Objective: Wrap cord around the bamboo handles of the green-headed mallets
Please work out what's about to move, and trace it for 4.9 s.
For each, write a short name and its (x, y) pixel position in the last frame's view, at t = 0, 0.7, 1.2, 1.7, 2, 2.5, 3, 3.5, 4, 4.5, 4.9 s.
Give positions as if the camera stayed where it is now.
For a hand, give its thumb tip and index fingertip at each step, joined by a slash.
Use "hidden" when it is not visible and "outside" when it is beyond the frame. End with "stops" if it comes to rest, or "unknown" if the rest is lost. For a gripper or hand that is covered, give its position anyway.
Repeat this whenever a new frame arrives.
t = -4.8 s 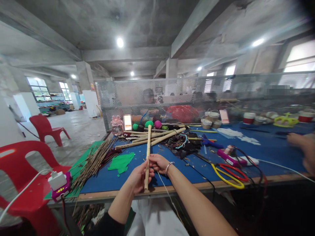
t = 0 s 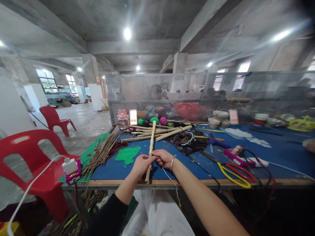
left hand: (154, 154)/(151, 159) (158, 157)/(158, 162) (158, 159)/(157, 161) (159, 159)/(157, 163) (158, 160)/(155, 162) (158, 158)/(154, 163) (156, 158)/(155, 162) (155, 156)/(156, 160) (157, 156)/(157, 161) (159, 160)/(158, 165) (159, 162)/(158, 165)

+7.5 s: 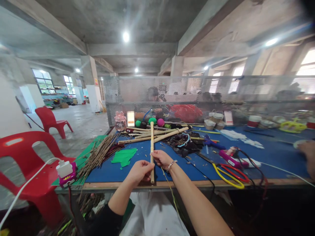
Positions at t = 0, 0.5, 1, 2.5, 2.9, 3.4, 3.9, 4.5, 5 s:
green-headed bamboo mallet: (152, 146) (149, 142) (149, 144) (149, 143) (150, 143) (150, 144) (151, 144) (160, 152) (146, 152)
pale yellow cord: (169, 184) (166, 179) (168, 181) (167, 182) (166, 181) (167, 183) (167, 184) (171, 193) (176, 189)
left hand: (155, 165)/(153, 168) (151, 160)/(153, 162) (152, 158)/(151, 160) (151, 159)/(151, 162) (153, 161)/(150, 163) (154, 163)/(154, 167) (153, 166)/(154, 167) (142, 161)/(141, 153) (168, 166)/(168, 163)
right hand: (150, 154)/(154, 156) (148, 150)/(149, 152) (149, 152)/(149, 154) (148, 151)/(151, 153) (149, 151)/(152, 153) (149, 151)/(150, 154) (149, 152)/(150, 154) (166, 170)/(168, 171) (168, 163)/(168, 168)

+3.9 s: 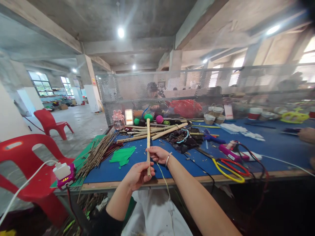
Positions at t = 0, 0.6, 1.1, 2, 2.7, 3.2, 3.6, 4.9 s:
green-headed bamboo mallet: (148, 142) (158, 150) (144, 150) (138, 148) (138, 151) (137, 150) (139, 152) (141, 152)
pale yellow cord: (165, 181) (169, 191) (174, 186) (177, 172) (184, 164) (176, 153) (172, 146) (174, 145)
left hand: (150, 164)/(153, 165) (139, 160)/(138, 152) (165, 163)/(166, 160) (164, 153)/(160, 154) (165, 158)/(162, 157) (163, 156)/(160, 155) (165, 159)/(163, 158) (168, 161)/(166, 161)
right hand: (147, 150)/(148, 152) (163, 168)/(166, 169) (166, 160)/(166, 165) (167, 148)/(164, 152) (183, 155)/(184, 158) unknown

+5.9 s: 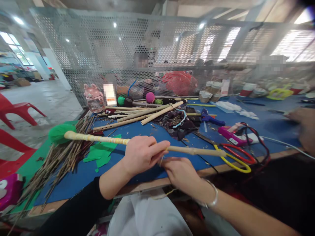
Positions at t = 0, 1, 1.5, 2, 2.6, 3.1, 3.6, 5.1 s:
green-headed bamboo mallet: (126, 142) (129, 149) (129, 149) (129, 148) (126, 150) (124, 153) (123, 148) (126, 135)
pale yellow cord: (163, 163) (193, 171) (202, 158) (172, 182) (201, 158) (195, 157) (176, 191) (158, 187)
left hand: (163, 154)/(167, 145) (167, 162)/(171, 150) (167, 162)/(169, 155) (166, 158)/(170, 151) (169, 163)/(166, 159) (160, 168)/(157, 168) (162, 171)/(160, 167) (91, 156)/(92, 151)
right hand: (165, 167)/(161, 173) (173, 139)/(169, 142) (220, 156)/(218, 160) (182, 212)/(164, 206) (223, 148)/(228, 159) (237, 175)/(208, 153) (172, 166)/(165, 168) (150, 148)/(152, 140)

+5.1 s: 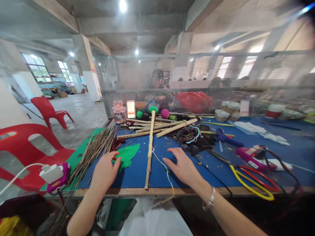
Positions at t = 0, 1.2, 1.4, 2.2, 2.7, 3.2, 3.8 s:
large green fabric scrap: (127, 155) (156, 168) (159, 166) (150, 164) (143, 167) (150, 158) (172, 150)
narrow green fabric scrap: hidden hidden (166, 150) (160, 152) (172, 146) stops
dark red fabric scrap: (116, 144) (116, 144) (116, 144) (116, 144) (119, 141) (108, 135) (139, 157)
left hand: (119, 157)/(119, 154) (159, 161)/(159, 157) (150, 158)/(149, 152) (142, 156)/(140, 153) (119, 140)/(116, 140) (100, 131)/(103, 127) (138, 147)/(141, 146)
right hand: (166, 158)/(167, 151) (159, 171)/(158, 152) (164, 152)/(165, 153) (158, 153)/(154, 145) (151, 166)/(149, 160) (155, 148)/(154, 152) (150, 149)/(149, 142)

